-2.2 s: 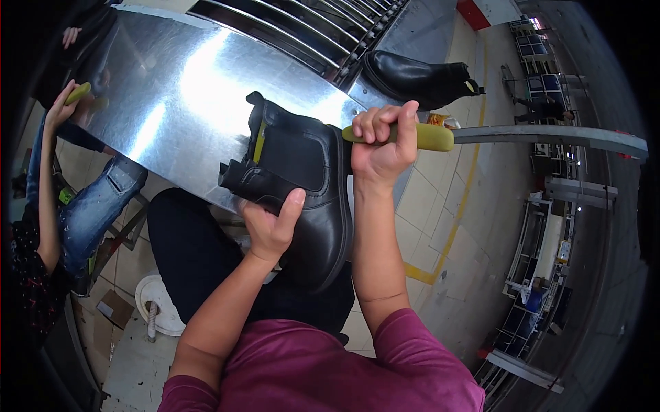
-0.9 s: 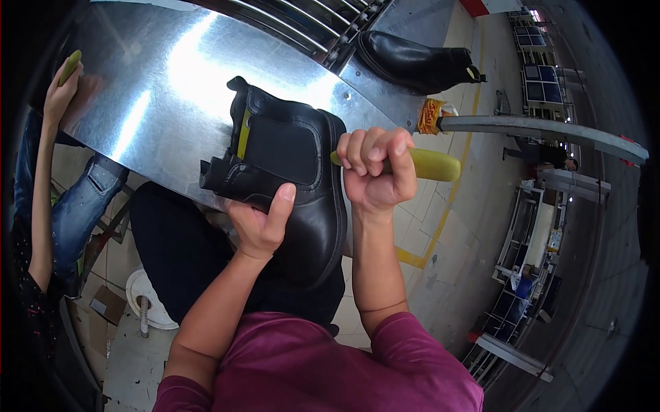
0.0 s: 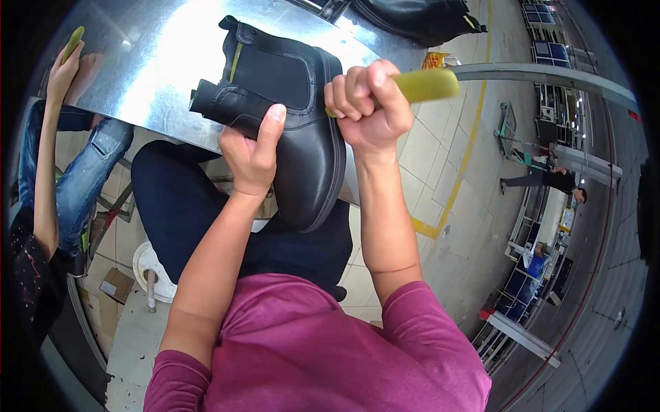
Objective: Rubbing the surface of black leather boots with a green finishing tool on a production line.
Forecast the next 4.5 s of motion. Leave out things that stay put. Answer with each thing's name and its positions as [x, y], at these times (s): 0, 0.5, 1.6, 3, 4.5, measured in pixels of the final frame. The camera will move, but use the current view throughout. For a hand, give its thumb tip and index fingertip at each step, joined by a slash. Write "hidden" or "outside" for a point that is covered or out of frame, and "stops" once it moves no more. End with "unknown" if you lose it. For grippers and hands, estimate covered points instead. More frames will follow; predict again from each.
black leather ankle boot: [289, 115] [292, 116] [296, 115] [190, 155] [216, 179]
green stick-shaped finishing tool: [394, 93] [391, 210] [390, 179] [372, 161] [282, 72]
left hand: [279, 109]/[278, 111] [285, 108]/[281, 109] [285, 103]/[282, 104] [181, 186]/[159, 144] [199, 191]/[182, 160]
right hand: [384, 71]/[367, 97] [356, 209]/[354, 204] [393, 143]/[414, 129] [375, 134]/[365, 122] [250, 51]/[259, 67]

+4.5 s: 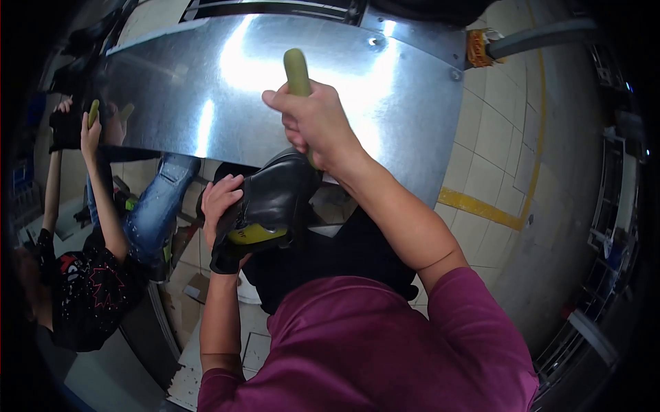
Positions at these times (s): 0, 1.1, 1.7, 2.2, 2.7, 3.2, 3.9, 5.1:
black leather ankle boot: [270, 204] [305, 171] [304, 173] [301, 175] [297, 175] [301, 174] [296, 179] [300, 184]
green stick-shaped finishing tool: [303, 105] [392, 133] [360, 107] [405, 151] [383, 142] [370, 129] [398, 126] [377, 135]
left hand: [258, 215]/[238, 193] [298, 186]/[293, 154] [296, 185]/[291, 155] [298, 186]/[290, 157] [297, 185]/[289, 158] [299, 189]/[290, 161] [295, 194]/[291, 171] [292, 191]/[290, 168]
right hand: [267, 96]/[282, 105] [372, 108]/[369, 116] [338, 81]/[332, 97] [389, 122]/[382, 133] [355, 126]/[354, 134] [337, 113]/[338, 120] [388, 96]/[378, 110] [344, 112]/[354, 126]

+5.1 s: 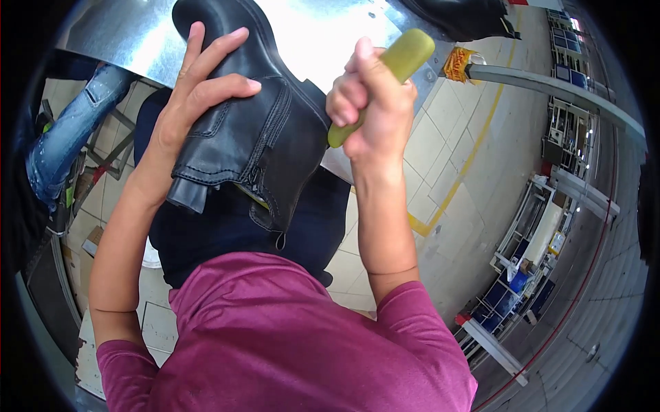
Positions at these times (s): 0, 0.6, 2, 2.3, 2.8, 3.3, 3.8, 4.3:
black leather ankle boot: [258, 115] [257, 107] [246, 111] [243, 101] [243, 92] [245, 85] [252, 97] [267, 105]
green stick-shaped finishing tool: [379, 88] [363, 61] [313, 1] outside outside outside outside [423, 121]
left hand: [240, 124]/[257, 88] [243, 120]/[262, 86] [228, 131]/[240, 107] [233, 137]/[250, 110] [242, 140]/[262, 106] [239, 121]/[269, 100] [234, 119]/[260, 91] [249, 114]/[264, 68]
right hand: [358, 47]/[353, 69] [329, 26]/[335, 45] outside outside unknown

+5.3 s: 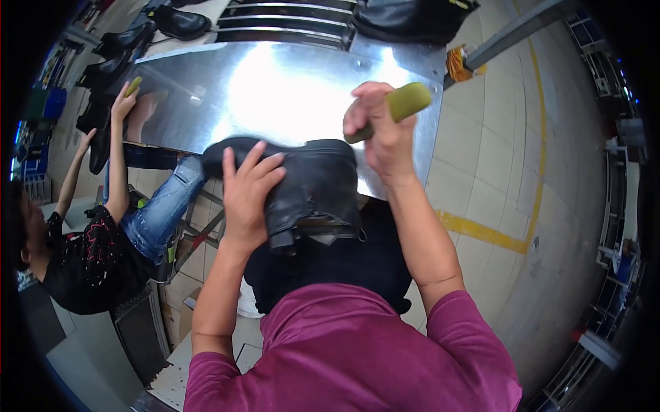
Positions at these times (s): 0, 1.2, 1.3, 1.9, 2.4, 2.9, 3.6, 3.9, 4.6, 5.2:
black leather ankle boot: [294, 185] [260, 198] [264, 197] [272, 200] [314, 125] [297, 113] [279, 136] [287, 146] [297, 148] [302, 190]
green stick-shaped finishing tool: [387, 113] [380, 122] [365, 119] [344, 96] [370, 94] [398, 171] [407, 146] [396, 130] [383, 82] [401, 80]
left hand: [284, 193]/[278, 169] [267, 226]/[245, 190] [275, 229]/[249, 200] [290, 227]/[266, 197] [326, 91]/[298, 78] [238, 60]/[264, 46] [175, 129]/[225, 95] [186, 136]/[230, 110] [207, 161]/[219, 137] [295, 218]/[269, 198]
right hand: [373, 90]/[362, 94] [361, 108]/[357, 108] [347, 104]/[343, 106] [335, 68]/[327, 83] [361, 72]/[351, 94] [395, 151]/[380, 156] [413, 116]/[410, 116] [387, 101]/[389, 104] [365, 62]/[366, 65] [391, 60]/[390, 62]

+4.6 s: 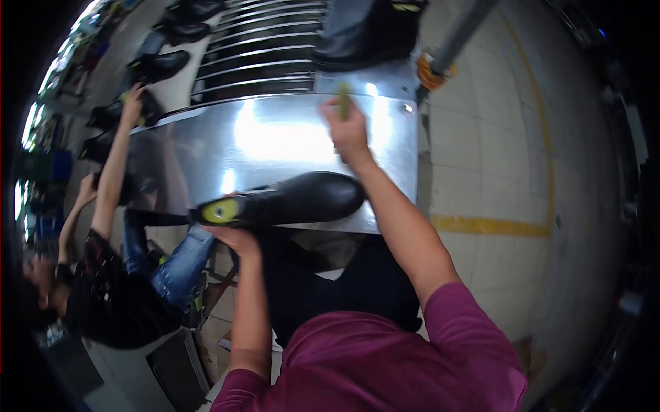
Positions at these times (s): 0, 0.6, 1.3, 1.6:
black leather ankle boot: [284, 201] [282, 252] outside outside
green stick-shaped finishing tool: [343, 122] [364, 111] [357, 108] [356, 114]
left hand: [206, 231]/[213, 204] [283, 276]/[260, 260] outside outside
right hand: [321, 107]/[324, 108] [348, 93]/[348, 96] [347, 87]/[347, 89] [331, 102]/[336, 103]

